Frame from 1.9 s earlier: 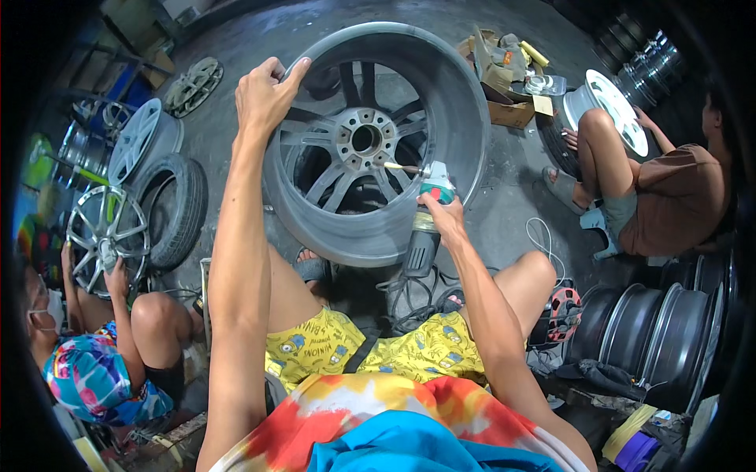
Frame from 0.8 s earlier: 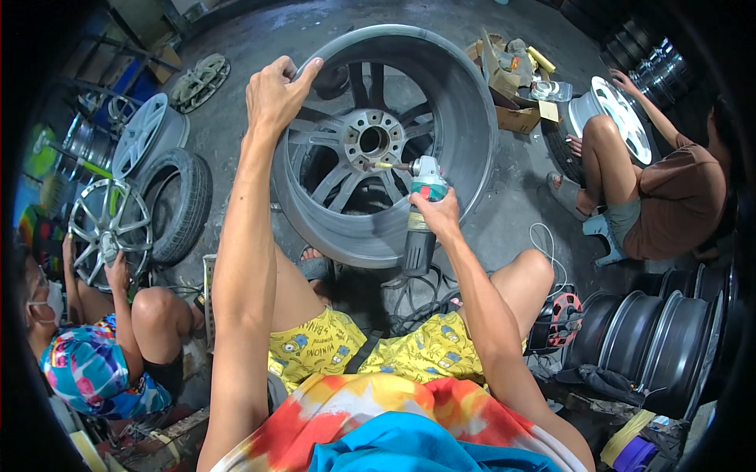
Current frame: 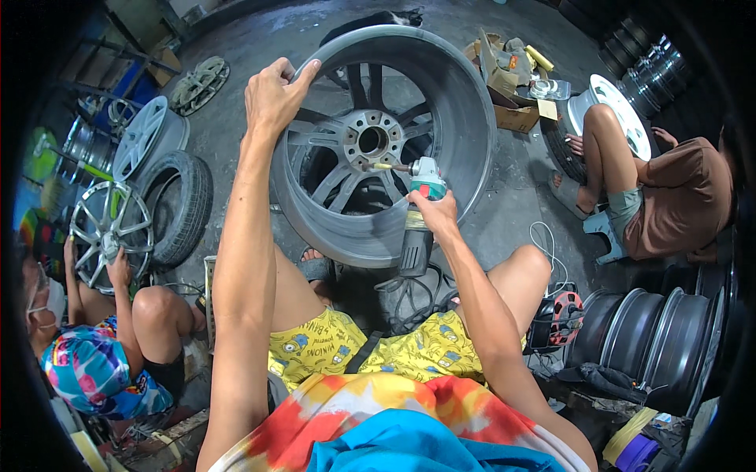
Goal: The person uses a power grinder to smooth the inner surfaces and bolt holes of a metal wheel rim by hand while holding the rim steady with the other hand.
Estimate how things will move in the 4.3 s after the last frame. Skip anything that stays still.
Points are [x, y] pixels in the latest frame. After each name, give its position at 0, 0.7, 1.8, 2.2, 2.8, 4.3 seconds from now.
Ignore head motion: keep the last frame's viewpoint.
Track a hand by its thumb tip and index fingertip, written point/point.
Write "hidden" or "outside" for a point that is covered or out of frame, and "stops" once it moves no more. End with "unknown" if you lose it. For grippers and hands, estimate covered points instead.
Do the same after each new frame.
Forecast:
green and grey power grinder: [422, 212] [419, 210] [423, 211] [420, 209] [418, 196] [429, 211]
right hand: [410, 194]/[438, 191] [407, 190]/[433, 187] [408, 194]/[438, 186] [407, 193]/[435, 186] [406, 177]/[432, 173] [418, 192]/[454, 189]

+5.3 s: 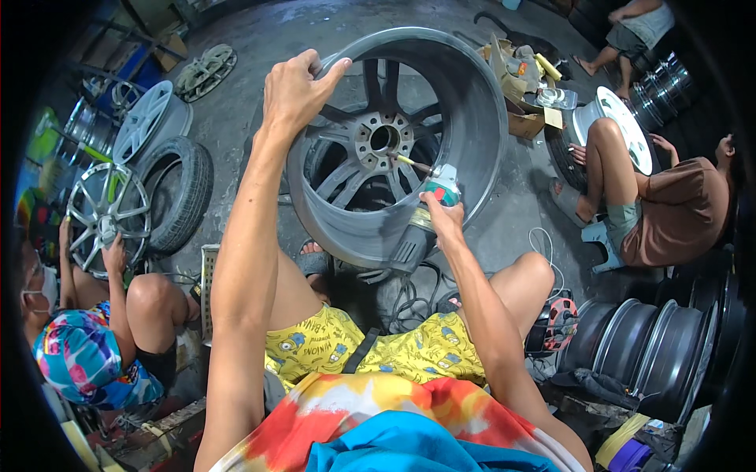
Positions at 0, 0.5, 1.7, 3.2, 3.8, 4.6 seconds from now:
green and grey power grinder: [429, 216] [422, 215] [446, 198] [433, 192] stops
left hand: [347, 60]/[313, 80] [352, 59]/[313, 78] [351, 60]/[316, 78] [369, 70]/[326, 88] stops
right hand: [424, 193]/[432, 195] [415, 194]/[441, 197] [433, 179]/[469, 176] [417, 182]/[454, 168] stops

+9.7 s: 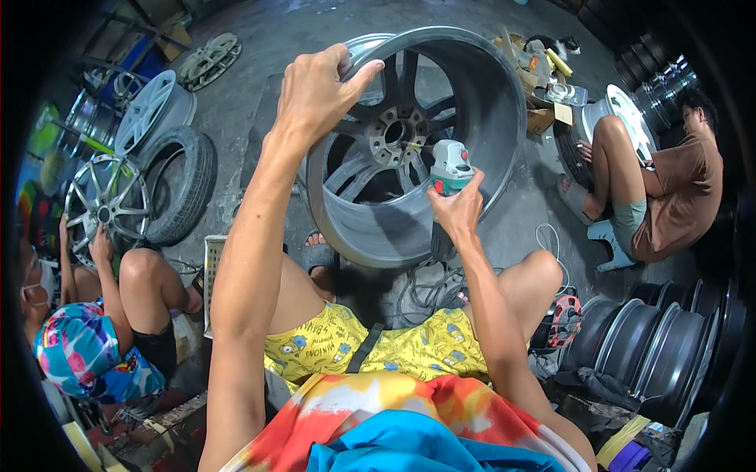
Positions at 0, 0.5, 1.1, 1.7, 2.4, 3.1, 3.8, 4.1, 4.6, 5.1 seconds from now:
green and grey power grinder: [448, 194] [440, 199] [438, 211] [433, 221] [426, 222] [434, 219] [436, 218] [435, 219] [441, 206] [457, 222]
right hand: [433, 184]/[469, 167] [426, 188]/[463, 171] [430, 192]/[459, 189] [427, 196]/[433, 199] [422, 197]/[427, 201] [430, 194]/[445, 196] [432, 195]/[438, 200] [432, 196]/[439, 199] [435, 187]/[463, 190] [451, 200]/[458, 199]

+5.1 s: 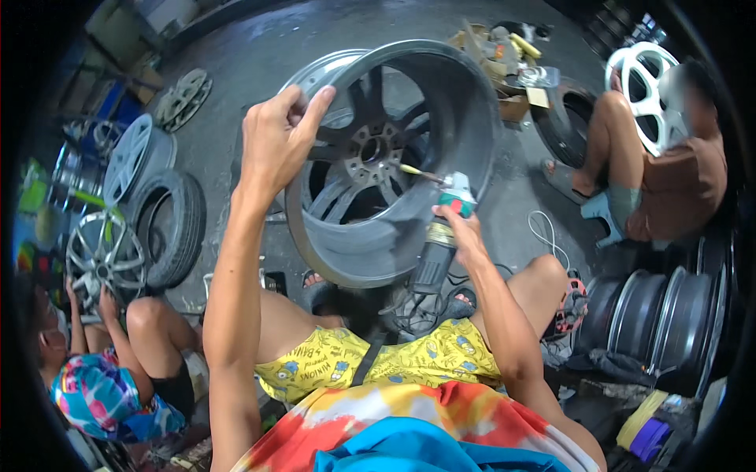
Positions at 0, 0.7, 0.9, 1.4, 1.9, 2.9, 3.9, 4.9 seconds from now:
grey alloy wheel rim: [385, 158] [378, 154] [382, 157] [378, 168] [361, 149] [363, 153] [358, 149] [354, 153]
green and grey power grinder: [444, 229] [438, 239] [439, 242] [433, 248] [437, 255] [440, 180] [412, 176] [416, 188]
left hand: [333, 98]/[300, 122] [317, 106]/[289, 127] [300, 94]/[291, 124] [259, 176]/[279, 197] [284, 74]/[277, 104] [277, 92]/[268, 104] [353, 87]/[341, 67] [355, 93]/[344, 62]
right hand: [435, 208]/[443, 206] [433, 220]/[430, 220] [434, 227]/[432, 226] [428, 232]/[425, 231] [438, 234]/[425, 236] [421, 175]/[449, 145] [399, 181]/[420, 145] [399, 184]/[426, 154]

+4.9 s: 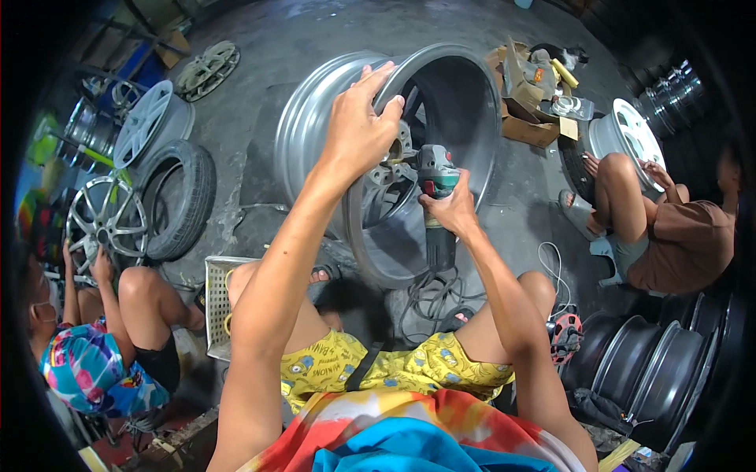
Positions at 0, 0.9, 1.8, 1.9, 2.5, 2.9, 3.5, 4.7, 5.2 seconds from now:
green and grey power grinder: [438, 201] [440, 189] [438, 196] [435, 205] [446, 182] [446, 179] [439, 199] [445, 196] [446, 207]
left hand: [402, 97]/[395, 61] [402, 97]/[395, 65] [397, 97]/[391, 65] [397, 98]/[392, 67] [398, 96]/[393, 63] [400, 94]/[395, 63] [396, 93]/[392, 63] [393, 96]/[386, 64] [378, 87]/[367, 63]
right hand: [422, 194]/[454, 168] [422, 189]/[457, 163] [422, 195]/[455, 172] [421, 198]/[455, 177] [430, 186]/[461, 159] [428, 183]/[461, 156] [422, 193]/[456, 169] [430, 187]/[461, 171] [437, 188]/[458, 185]

